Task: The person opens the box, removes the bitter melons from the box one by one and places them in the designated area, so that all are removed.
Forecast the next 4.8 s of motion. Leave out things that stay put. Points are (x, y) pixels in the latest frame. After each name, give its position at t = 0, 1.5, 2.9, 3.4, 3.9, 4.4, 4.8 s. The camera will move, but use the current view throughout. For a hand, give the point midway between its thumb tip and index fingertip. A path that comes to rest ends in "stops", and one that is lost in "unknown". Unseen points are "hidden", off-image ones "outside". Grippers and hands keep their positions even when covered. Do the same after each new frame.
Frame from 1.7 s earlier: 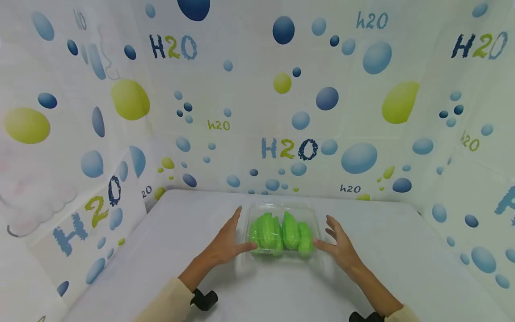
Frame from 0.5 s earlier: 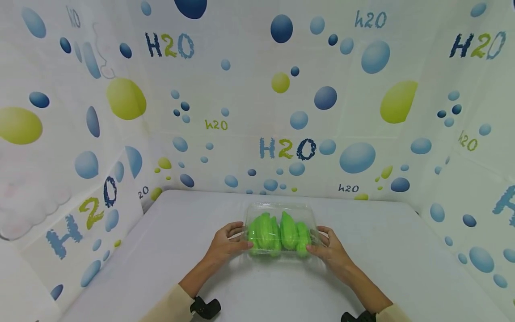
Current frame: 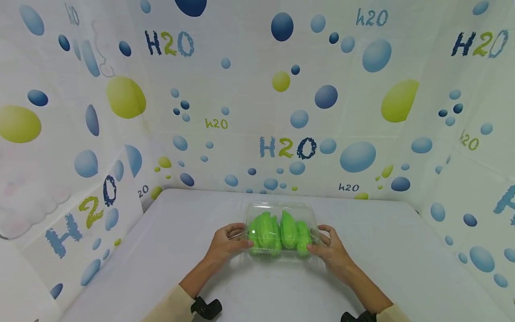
left hand: (242, 233) (242, 242) (236, 240) (226, 218) (236, 215) stops
right hand: (306, 235) (303, 242) (304, 231) (304, 221) (306, 208) stops

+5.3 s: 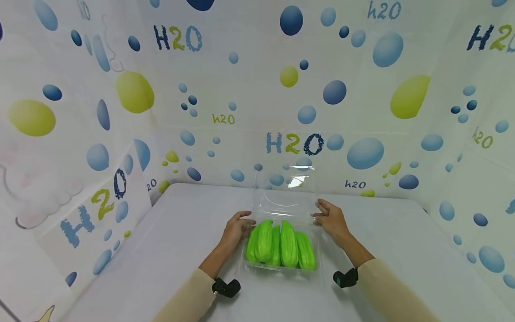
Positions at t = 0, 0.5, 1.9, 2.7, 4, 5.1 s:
green bitter melon: (289, 244) (289, 244) (289, 244) (289, 244) (277, 232) (290, 220)
right hand: (311, 208) (309, 210) (314, 212) (297, 217) (274, 231) (272, 229)

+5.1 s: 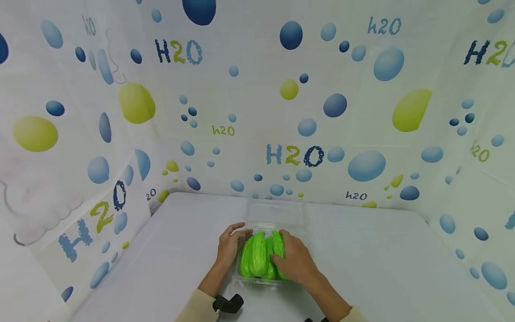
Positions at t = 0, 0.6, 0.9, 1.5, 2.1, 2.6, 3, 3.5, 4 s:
green bitter melon: (280, 254) (277, 250) (280, 247) (293, 241) (312, 236) (321, 237) (325, 244) (325, 252) (325, 254)
right hand: (270, 243) (268, 238) (271, 235) (285, 229) (302, 224) (313, 226) (319, 232) (320, 240) (320, 240)

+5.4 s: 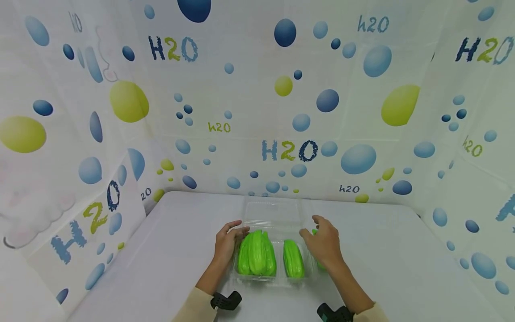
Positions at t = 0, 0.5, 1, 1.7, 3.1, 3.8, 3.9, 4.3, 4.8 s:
green bitter melon: (293, 259) (293, 259) (293, 259) (293, 252) (282, 258) (284, 246) (284, 245) (286, 243) (290, 241)
right hand: (301, 223) (290, 227) (283, 231) (279, 239) (270, 255) (272, 234) (272, 233) (275, 230) (279, 228)

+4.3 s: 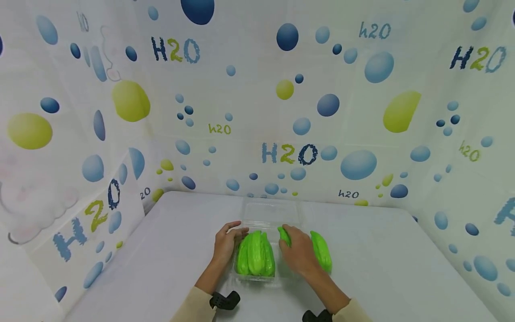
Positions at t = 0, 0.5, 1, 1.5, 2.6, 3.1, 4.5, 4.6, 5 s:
green bitter melon: (288, 243) (292, 241) (298, 235) (311, 231) (335, 231) (338, 239) (332, 249) stops
right hand: (277, 231) (280, 229) (287, 224) (299, 219) (324, 219) (329, 224) (325, 234) stops

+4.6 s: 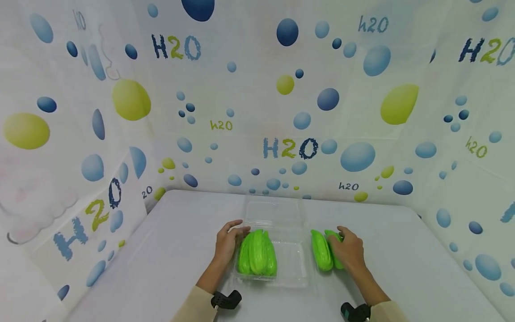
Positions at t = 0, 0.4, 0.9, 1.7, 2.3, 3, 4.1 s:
right hand: (329, 231) (331, 229) (321, 224) (286, 224) (273, 226) (263, 233) (251, 242)

